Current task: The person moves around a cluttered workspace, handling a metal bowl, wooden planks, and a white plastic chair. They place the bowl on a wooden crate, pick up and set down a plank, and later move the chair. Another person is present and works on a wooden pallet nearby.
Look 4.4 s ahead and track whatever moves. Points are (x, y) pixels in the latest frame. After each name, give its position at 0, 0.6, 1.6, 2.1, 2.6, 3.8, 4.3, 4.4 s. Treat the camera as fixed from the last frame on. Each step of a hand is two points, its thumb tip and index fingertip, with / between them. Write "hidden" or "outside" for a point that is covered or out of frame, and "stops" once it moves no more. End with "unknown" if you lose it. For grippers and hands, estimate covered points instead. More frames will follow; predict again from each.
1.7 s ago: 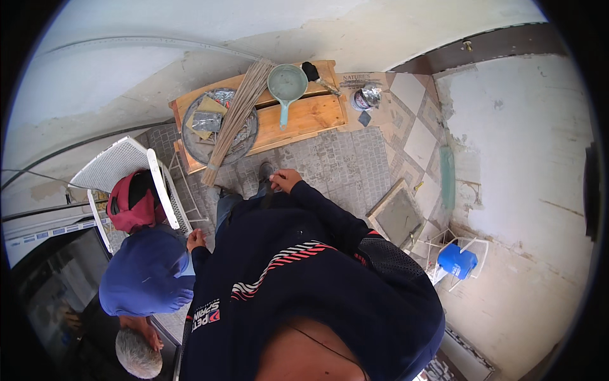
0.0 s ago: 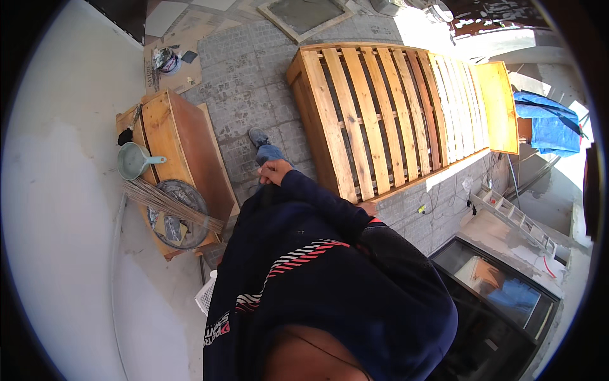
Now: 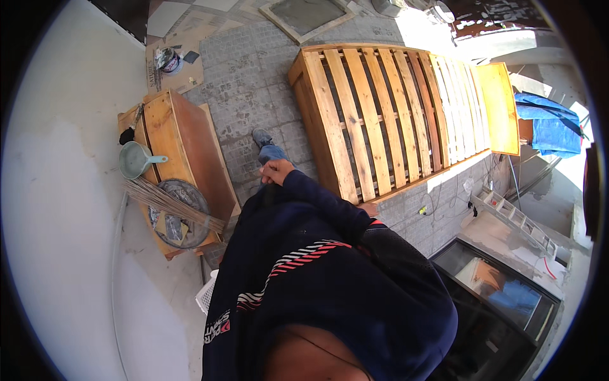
green plastic dipper: (136, 159) (136, 159) (136, 159) (136, 159) (133, 159) (177, 25) (170, 53) (170, 61)
left hand: (224, 251)/(228, 254) (205, 217)/(200, 226) (190, 246)/(196, 254) (192, 248)/(193, 253) (204, 244)/(203, 249) (219, 82)/(213, 88) (232, 54)/(216, 74) (229, 52)/(214, 75)
right hand: (261, 170)/(263, 175) (262, 118)/(264, 123) (201, 181)/(201, 176) (184, 141)/(186, 142) (150, 165)/(155, 154) (200, 22)/(205, 15) (188, 46)/(188, 41) (187, 54)/(187, 49)

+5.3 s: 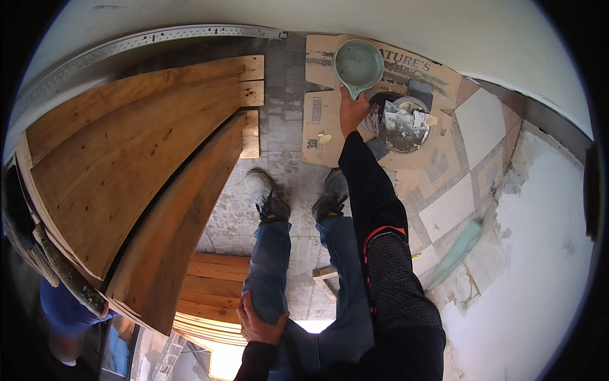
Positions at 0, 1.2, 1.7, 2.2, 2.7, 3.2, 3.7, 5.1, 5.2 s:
stick broom: (27, 250) (27, 250) (27, 250) (41, 219) hidden outside (296, 379) hidden hidden
left hand: (284, 317)/(246, 294) (294, 331)/(261, 306) (79, 315)/(58, 307) (56, 261)/(43, 247) (99, 367)/(85, 350) outside (305, 373)/(311, 368) (293, 326)/(296, 323) (272, 331)/(274, 328)
right hand: (344, 87)/(349, 93) (332, 299)/(335, 285) (322, 310)/(329, 294) (267, 354)/(275, 340) (294, 345)/(301, 332) (392, 299)/(400, 283) (238, 350)/(244, 341) (277, 364)/(279, 357) (271, 363)/(273, 356)

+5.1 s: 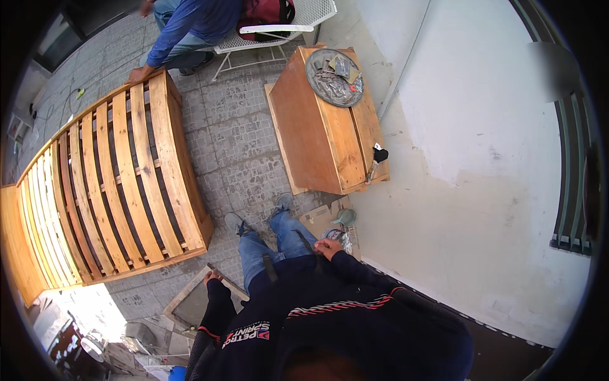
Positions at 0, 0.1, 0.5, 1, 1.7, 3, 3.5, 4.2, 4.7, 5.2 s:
round metal tray of nails and screws: (335, 77) (335, 77) (335, 77) (335, 77) (322, 82) (233, 236) (231, 282) (269, 320) (276, 348) (250, 348)
left hand: (215, 269)/(210, 271) (204, 253)/(202, 255) (235, 160)/(233, 160) (288, 81)/(282, 77) (292, 81)/(290, 75) (242, 277)/(233, 278) (258, 307)/(251, 308) (300, 325)/(297, 329) (308, 346)/(306, 349) (283, 344)/(278, 343)
right hand: (317, 246)/(316, 245) (319, 242)/(317, 241) (338, 228)/(336, 229) (336, 183)/(335, 183) (342, 115)/(344, 114) (282, 181)/(274, 170) (252, 225)/(240, 215) (259, 272)/(251, 275) (262, 307)/(255, 311) (231, 318)/(225, 322)

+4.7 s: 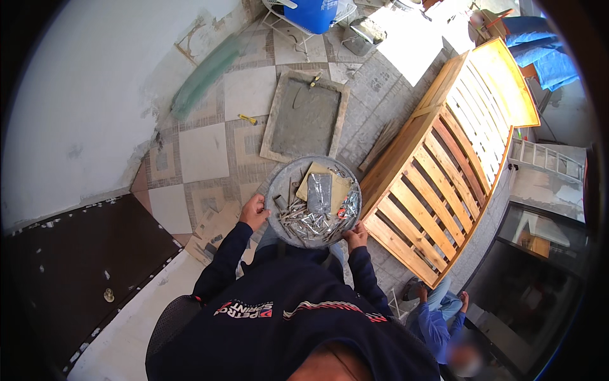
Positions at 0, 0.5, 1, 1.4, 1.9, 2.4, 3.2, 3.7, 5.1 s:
round metal tray of nails and screws: (313, 202) (332, 175) (276, 118) (222, 81) (227, 78) (239, 84) (244, 74) stops
left hand: (269, 212)/(267, 204) (289, 185)/(289, 177) (241, 144)/(241, 137) (197, 105)/(200, 100) (211, 104)/(212, 102) (221, 102)/(221, 103) (205, 123)/(205, 124) (200, 156)/(200, 163) (316, 129)/(312, 126)
right hand: (347, 232)/(350, 223) (368, 204)/(371, 194) (322, 139)/(322, 130) (254, 102)/(256, 95) (201, 127)/(205, 122) (197, 119)/(202, 114) (202, 131)/(205, 126) (243, 147)/(245, 146) (269, 248)/(269, 248)

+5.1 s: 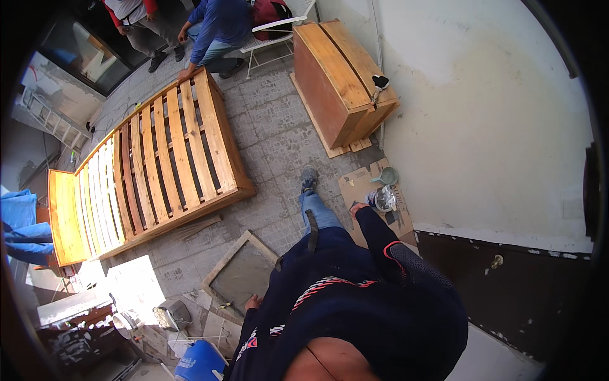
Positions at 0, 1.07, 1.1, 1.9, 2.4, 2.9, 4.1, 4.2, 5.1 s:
trowel with black rag: (379, 88) (379, 88) (379, 88) (380, 92) (338, 78) (265, 82) (254, 92) (265, 83) (370, 84)
left hand: (251, 292)/(254, 293) (232, 133)/(232, 136) (230, 123)/(230, 127) (225, 194)/(220, 200) (272, 147)/(268, 151) (282, 90)/(283, 99) (273, 107)/(273, 114) (280, 102)/(277, 107) (242, 154)/(239, 160)
right hand: (351, 211)/(351, 211) (353, 129)/(356, 134) (355, 127)/(359, 132) (376, 112)/(385, 111) (349, 101)/(353, 97) (290, 101)/(288, 95) (278, 116)/(279, 105) (283, 108)/(286, 99) (369, 103)/(375, 103)

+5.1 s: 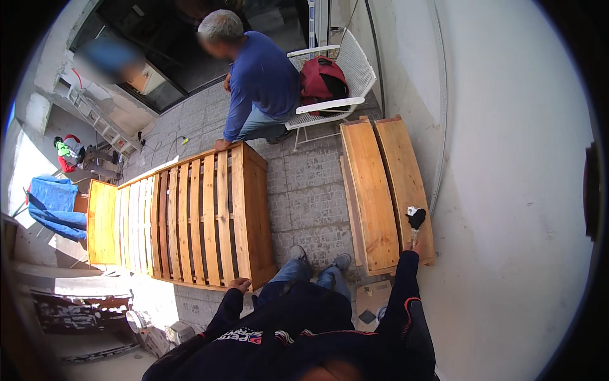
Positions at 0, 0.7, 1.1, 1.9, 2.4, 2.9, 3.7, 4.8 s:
wooden drawer: (367, 195) (367, 195) (367, 195) (353, 193) (342, 194) (342, 205) (335, 239) (290, 320)
left hand: (250, 282)/(249, 282) (252, 274)/(249, 272) (290, 174)/(288, 172) (347, 129)/(341, 124) (329, 132)/(327, 125) (332, 204)/(338, 195) (339, 208)/(347, 191) (302, 306)/(319, 291)
right hand: (408, 242)/(416, 240) (409, 262)/(418, 264) (385, 287)/(379, 292) (372, 289)/(359, 295) (353, 288)/(339, 296) (344, 276)/(336, 291) (349, 287)/(348, 294) (266, 336)/(272, 326)

